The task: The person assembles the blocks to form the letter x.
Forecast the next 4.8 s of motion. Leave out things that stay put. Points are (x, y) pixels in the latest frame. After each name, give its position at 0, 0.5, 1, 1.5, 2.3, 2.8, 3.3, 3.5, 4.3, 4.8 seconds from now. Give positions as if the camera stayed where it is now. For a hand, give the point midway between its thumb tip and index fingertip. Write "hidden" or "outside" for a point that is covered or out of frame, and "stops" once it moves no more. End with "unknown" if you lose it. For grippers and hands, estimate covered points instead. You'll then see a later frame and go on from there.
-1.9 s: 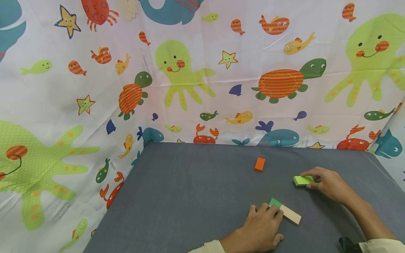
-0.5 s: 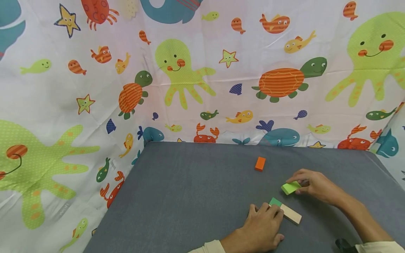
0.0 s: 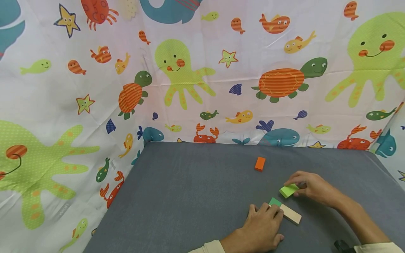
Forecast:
lime green block: (289, 190) (287, 193) (285, 193) (284, 194) (282, 194) stops
left hand: (285, 224) (285, 224) (285, 223) (285, 224) (285, 224) (285, 224) (285, 224) (286, 224) (267, 189) (256, 174)
right hand: (288, 191) (285, 192) (282, 193) (282, 195) (279, 194) (278, 193) (281, 192) (281, 192) (279, 198) (278, 203)

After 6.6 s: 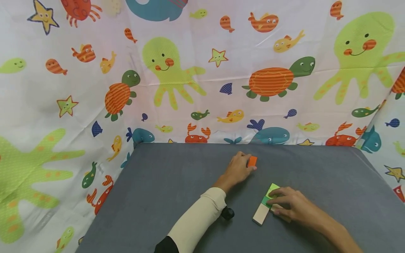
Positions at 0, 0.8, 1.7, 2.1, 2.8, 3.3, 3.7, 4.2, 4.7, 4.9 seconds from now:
orange block: (252, 162) (253, 162) (254, 163) (253, 162) (252, 162) (253, 164) (252, 167) (253, 176) (250, 180) (249, 183)
left hand: (254, 160) (257, 162) (256, 166) (255, 166) (253, 164) (253, 165) (253, 166) (253, 174) (250, 179) (248, 181)

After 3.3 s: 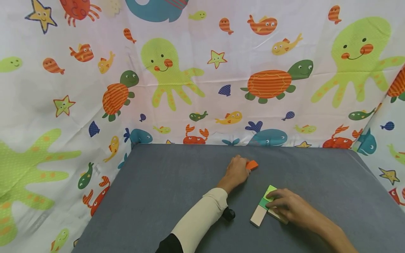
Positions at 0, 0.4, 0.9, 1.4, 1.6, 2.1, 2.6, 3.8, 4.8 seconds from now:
orange block: (251, 166) (251, 168) (251, 177) (248, 182) (247, 185) (245, 188) (248, 191) (252, 196) (253, 197)
left hand: (251, 166) (251, 168) (251, 176) (248, 180) (246, 182) (245, 186) (247, 189) (252, 194) (253, 194)

